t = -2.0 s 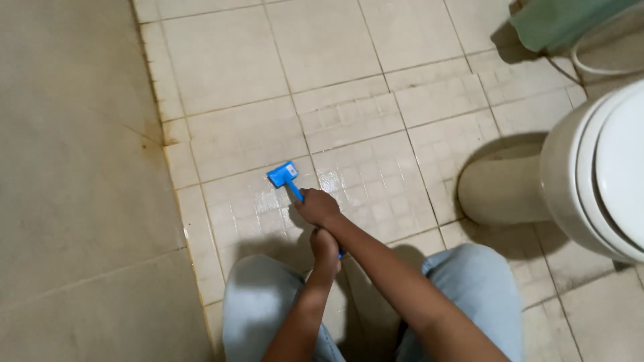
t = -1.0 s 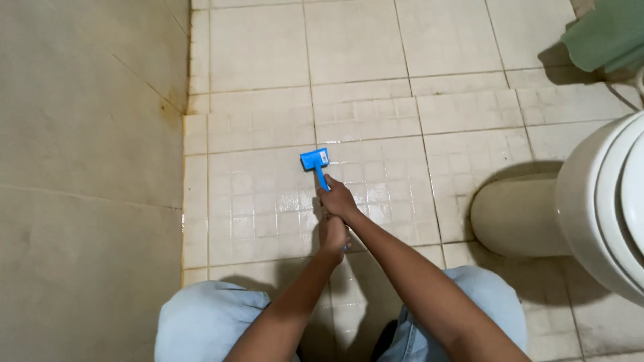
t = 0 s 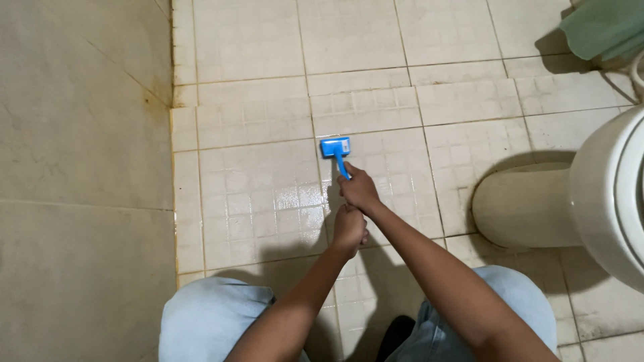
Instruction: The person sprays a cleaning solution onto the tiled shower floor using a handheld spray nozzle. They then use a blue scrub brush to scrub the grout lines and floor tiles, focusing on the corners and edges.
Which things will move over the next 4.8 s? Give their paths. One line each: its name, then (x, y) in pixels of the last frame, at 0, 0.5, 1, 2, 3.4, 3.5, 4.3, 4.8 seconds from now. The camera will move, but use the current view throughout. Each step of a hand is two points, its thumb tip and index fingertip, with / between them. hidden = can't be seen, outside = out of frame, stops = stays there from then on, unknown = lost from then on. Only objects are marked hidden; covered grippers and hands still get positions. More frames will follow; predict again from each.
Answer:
blue scrub brush: (339, 159) (337, 157) (341, 155) (351, 154) (356, 157) (360, 158) (375, 155) (378, 154)
left hand: (355, 209)/(361, 214) (354, 204)/(364, 211) (354, 206)/(362, 213) (358, 204)/(362, 213) (367, 209)/(373, 216) (367, 209)/(373, 216) (375, 206)/(381, 216) (377, 202)/(384, 215)
right hand: (341, 178)/(345, 162) (341, 177)/(345, 160) (342, 176)/(348, 158) (351, 175)/(358, 159) (357, 178)/(363, 162) (359, 179)/(366, 162) (371, 177)/(379, 162) (374, 175)/(382, 163)

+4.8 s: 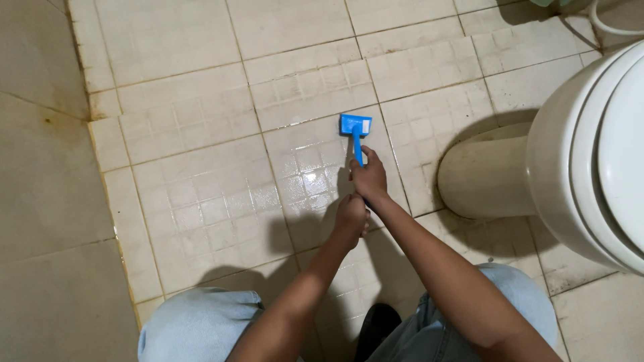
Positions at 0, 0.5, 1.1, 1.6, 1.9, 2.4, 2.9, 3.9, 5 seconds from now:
blue scrub brush: (356, 139) (358, 135) (371, 138) (375, 146) (368, 154) (355, 163) (325, 170) (294, 168) (275, 165)
left hand: (357, 192)/(364, 204) (363, 193)/(370, 200) (368, 195)/(375, 202) (367, 200)/(376, 211) (360, 203)/(372, 212) (352, 215)/(362, 228) (330, 223)/(341, 235) (300, 226)/(316, 236) (282, 225)/(299, 234)
right hand: (352, 162)/(361, 147) (357, 158)/(365, 144) (366, 160)/(375, 148) (370, 166)/(380, 156) (362, 172)/(372, 163) (351, 181)/(361, 172) (326, 185)/(338, 172) (296, 188)/(306, 174) (275, 186)/(289, 170)

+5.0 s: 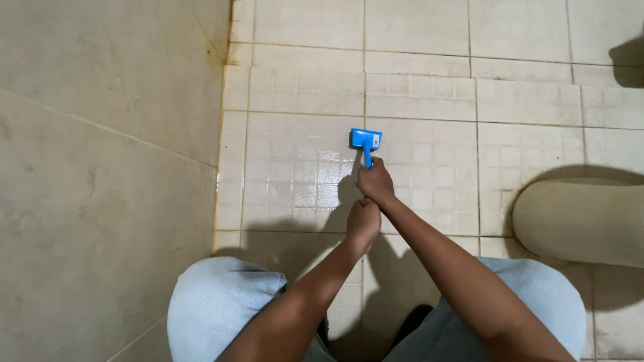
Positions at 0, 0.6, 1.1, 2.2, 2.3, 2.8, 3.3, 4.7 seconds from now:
blue scrub brush: (367, 151) (351, 149) (344, 151) (339, 146) (339, 146) (333, 147) (332, 150) (339, 149)
left hand: (369, 198)/(377, 209) (356, 197)/(365, 208) stops
right hand: (363, 168)/(372, 159) (349, 167)/(359, 157) (344, 166)/(354, 157) (340, 164)/(348, 153) (339, 164)/(347, 152) (335, 164)/(341, 151) (335, 169)/(341, 153) (336, 167)/(344, 156)

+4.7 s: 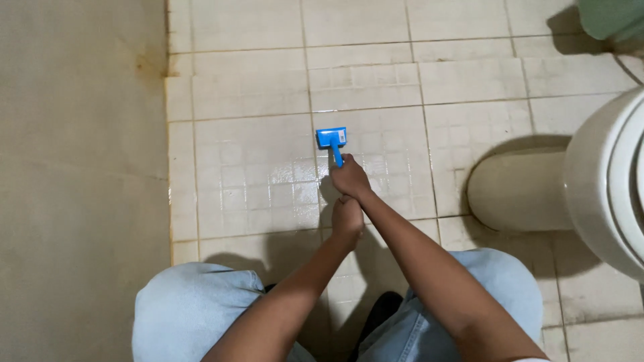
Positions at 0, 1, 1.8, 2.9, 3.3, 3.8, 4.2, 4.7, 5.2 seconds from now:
blue scrub brush: (335, 149) (317, 144) (313, 137) (284, 144) (286, 143) (278, 140) (271, 145) (266, 145) (260, 147)
left hand: (351, 195)/(360, 205) (329, 195)/(336, 206) (325, 190)/(337, 199) (309, 191)/(319, 196) (309, 188)/(320, 194) (304, 188)/(316, 195) (299, 184)/(311, 190) (299, 184)/(310, 189) (291, 187)/(302, 192)
right hand: (333, 167)/(342, 156) (315, 165)/(323, 157) (314, 160)/(321, 145) (288, 163)/(295, 150) (289, 161)/(295, 149) (282, 157)/(291, 144) (275, 159)/(279, 161) (275, 160)/(278, 167) (267, 160)/(270, 167)

